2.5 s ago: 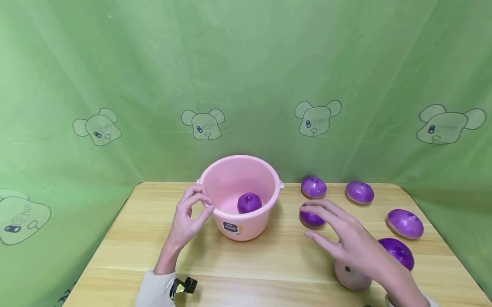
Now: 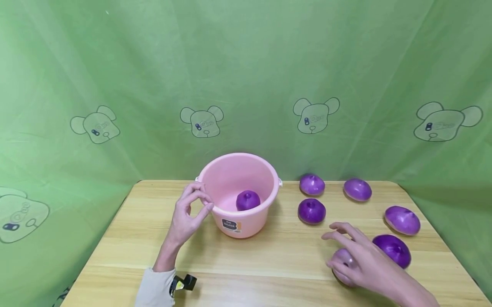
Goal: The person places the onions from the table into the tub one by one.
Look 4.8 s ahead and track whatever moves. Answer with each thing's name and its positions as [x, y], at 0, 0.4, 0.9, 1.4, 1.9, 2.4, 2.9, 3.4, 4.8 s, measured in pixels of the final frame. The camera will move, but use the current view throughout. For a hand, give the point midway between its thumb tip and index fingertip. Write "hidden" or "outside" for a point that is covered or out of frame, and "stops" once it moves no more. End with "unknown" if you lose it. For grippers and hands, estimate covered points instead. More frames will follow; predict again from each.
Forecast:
pale purple onion: [348, 268] [348, 268] [348, 268] [348, 268] [351, 268] [351, 269] [349, 269] [348, 265] [340, 253]
right hand: [335, 248] [340, 252] [343, 261] [346, 265] [347, 270] [350, 271] [349, 270] [347, 266] [340, 253]

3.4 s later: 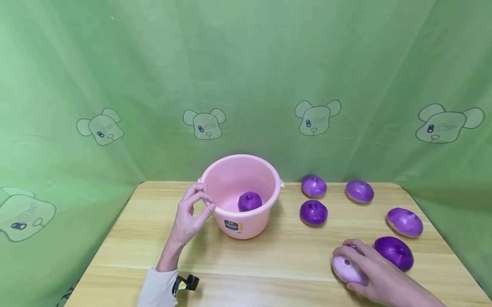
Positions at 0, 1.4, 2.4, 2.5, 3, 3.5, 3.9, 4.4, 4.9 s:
pale purple onion: [350, 266] [342, 254] [330, 239] [329, 237] [322, 230] [318, 226] [314, 222] [310, 217] [301, 209]
right hand: [349, 267] [342, 254] [331, 241] [330, 239] [324, 233] [320, 229] [316, 225] [313, 220] [304, 213]

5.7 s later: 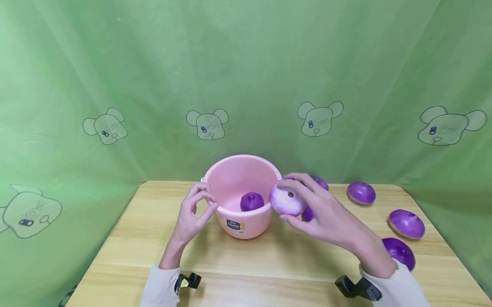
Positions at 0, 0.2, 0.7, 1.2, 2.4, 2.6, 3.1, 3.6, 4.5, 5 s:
pale purple onion: [288, 198] [285, 196] [277, 190] [269, 187] [256, 183] [255, 184] [252, 185] [249, 187] [231, 205] [231, 205]
right hand: [292, 202] [288, 199] [282, 194] [274, 190] [262, 186] [260, 186] [257, 188] [255, 189] [257, 189] [261, 188]

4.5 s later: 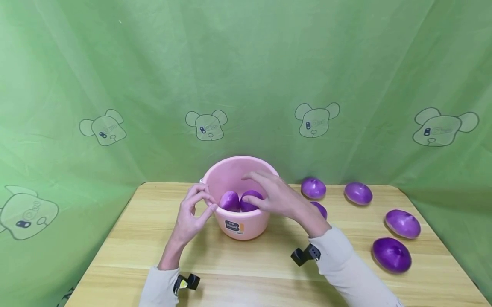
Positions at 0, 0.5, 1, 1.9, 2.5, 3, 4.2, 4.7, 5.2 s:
right hand: [255, 189] [260, 188] [265, 191] [276, 199] [286, 203] [295, 202] [314, 196] stops

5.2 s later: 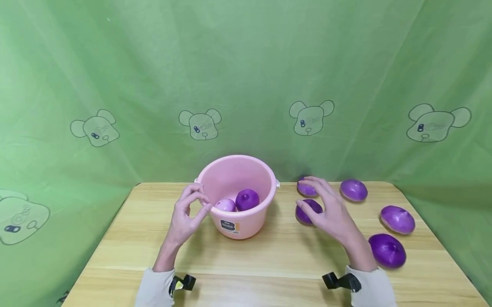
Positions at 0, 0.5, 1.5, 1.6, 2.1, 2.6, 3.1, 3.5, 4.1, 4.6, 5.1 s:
right hand: [311, 192] [311, 193] [310, 196] [310, 197] [311, 200] [311, 203] [311, 206] [310, 208] [311, 209] stops

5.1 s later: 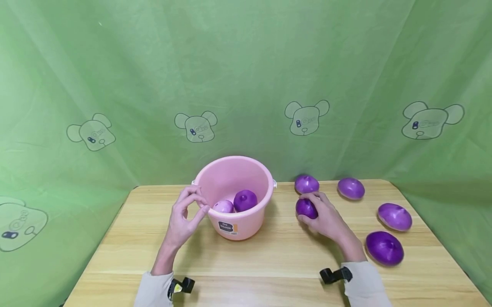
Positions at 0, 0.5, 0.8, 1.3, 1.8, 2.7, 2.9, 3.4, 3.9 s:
dark purple onion: [307, 208] [309, 205] [309, 204] [310, 200] [311, 196] [313, 193] stops
right hand: [311, 205] [313, 202] [313, 200] [314, 197] [315, 194] stops

